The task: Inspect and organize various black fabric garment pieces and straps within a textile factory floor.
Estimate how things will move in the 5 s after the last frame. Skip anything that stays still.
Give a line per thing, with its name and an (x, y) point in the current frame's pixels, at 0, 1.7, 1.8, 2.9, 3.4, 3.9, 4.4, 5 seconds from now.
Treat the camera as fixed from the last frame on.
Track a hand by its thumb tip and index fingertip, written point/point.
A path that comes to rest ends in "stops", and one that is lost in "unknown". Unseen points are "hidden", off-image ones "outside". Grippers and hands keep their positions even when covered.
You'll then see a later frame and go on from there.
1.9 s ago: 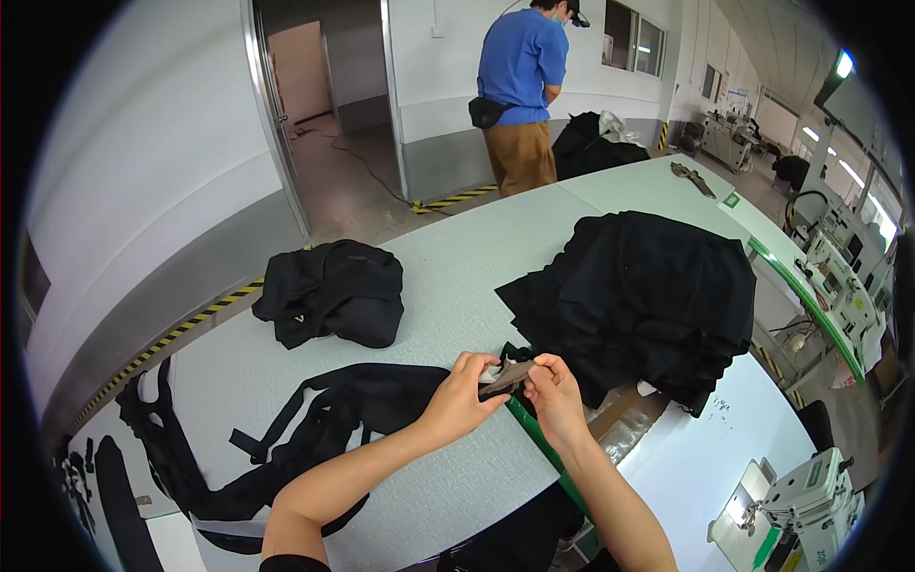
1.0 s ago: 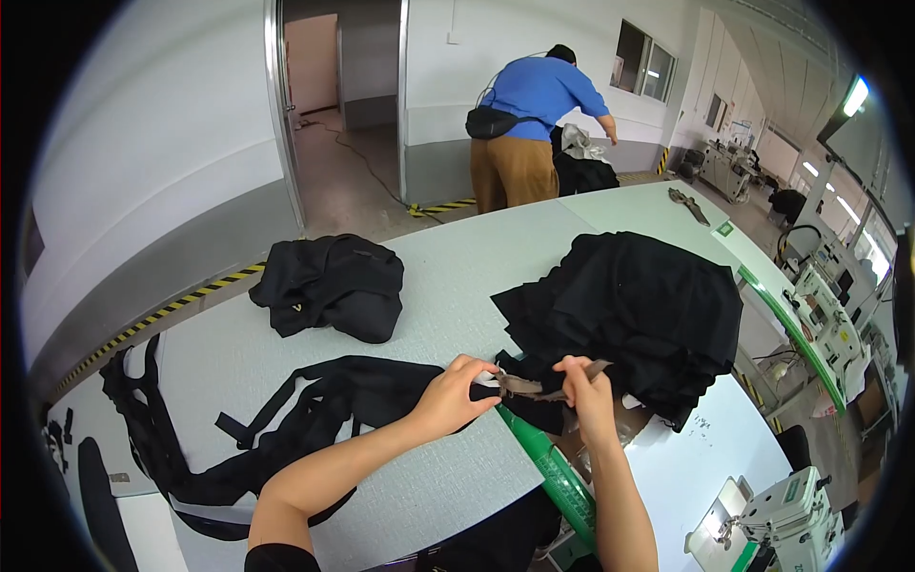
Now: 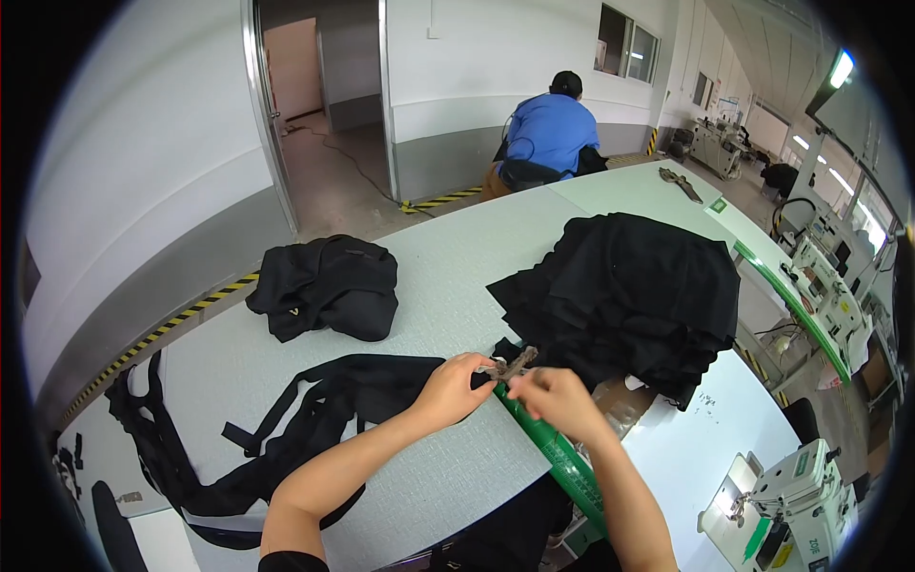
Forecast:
brown fabric strip: (513, 366) (534, 352) (534, 352) (524, 338) (509, 339) (501, 369) (507, 362) (506, 361)
left hand: (495, 385)/(492, 368) (518, 355)/(514, 354) (517, 354)/(514, 353) (512, 341)/(513, 349) (516, 332)/(508, 357) (512, 359)/(511, 357) (511, 354)/(509, 346) (497, 370)/(484, 363)
right hand: (525, 377)/(521, 390) (587, 323)/(566, 342) (587, 324)/(567, 344) (549, 331)/(547, 335) (526, 343)/(519, 335) (520, 362)/(527, 378) (521, 354)/(511, 351) (536, 356)/(540, 350)

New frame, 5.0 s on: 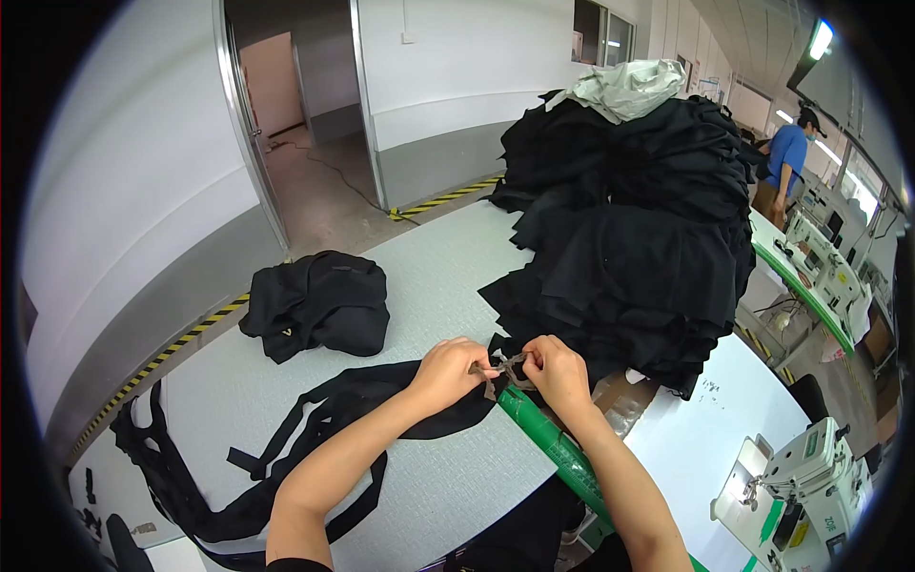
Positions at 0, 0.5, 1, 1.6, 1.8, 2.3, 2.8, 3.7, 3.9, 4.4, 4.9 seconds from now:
brown fabric strip: (502, 368) (503, 389) (496, 404) (492, 402) (498, 393) (497, 381) (496, 369) stops
stack of black fabric panels: (623, 293) (623, 293) (623, 293) (623, 293) (623, 293) (623, 293) (623, 293) (622, 305) (618, 301) (650, 322) (650, 322)
left hand: (494, 376)/(481, 369) (495, 395)/(492, 373) (490, 403)/(524, 370) (482, 398)/(495, 386) (491, 392)/(498, 374) (580, 379)/(585, 343) (694, 312)/(697, 273) (558, 270)/(541, 274) (547, 266)/(533, 252) (620, 300)/(629, 278) (610, 250)/(606, 243)
right hand: (533, 357)/(537, 351) (533, 411)/(542, 392) (541, 408)/(545, 387) (539, 413)/(542, 392) (554, 401)/(559, 384) outside unknown

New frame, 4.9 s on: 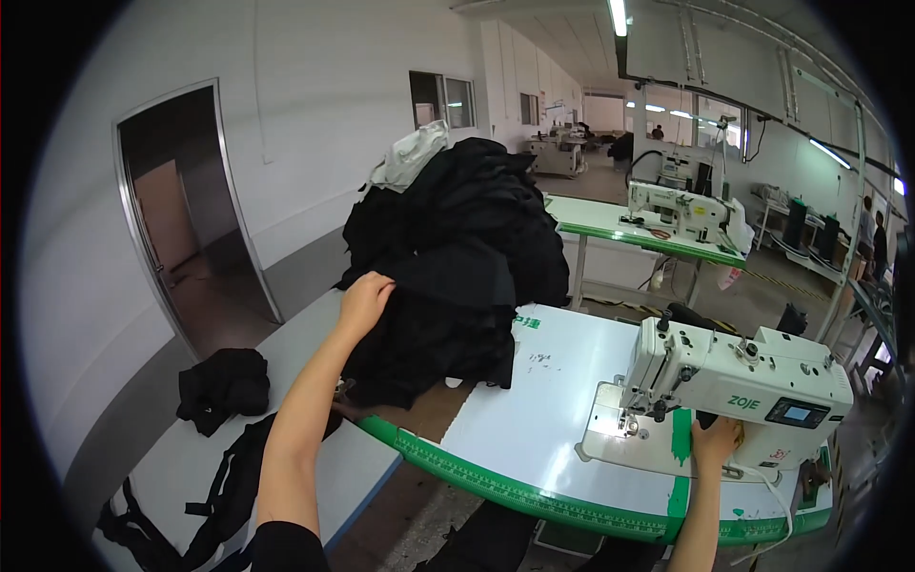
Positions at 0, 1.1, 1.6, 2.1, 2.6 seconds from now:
single black fabric panel: (448, 275) (533, 523) (542, 497) (544, 475) (483, 408)
left hand: (391, 287)/(389, 284) (535, 492)/(533, 484) (514, 440)/(519, 448) (474, 377)/(476, 375) (419, 283)/(423, 260)
right hand: (695, 427)/(726, 406) (587, 501)/(577, 496) (605, 485)/(619, 465) (626, 485)/(633, 463) (630, 469)/(629, 454)

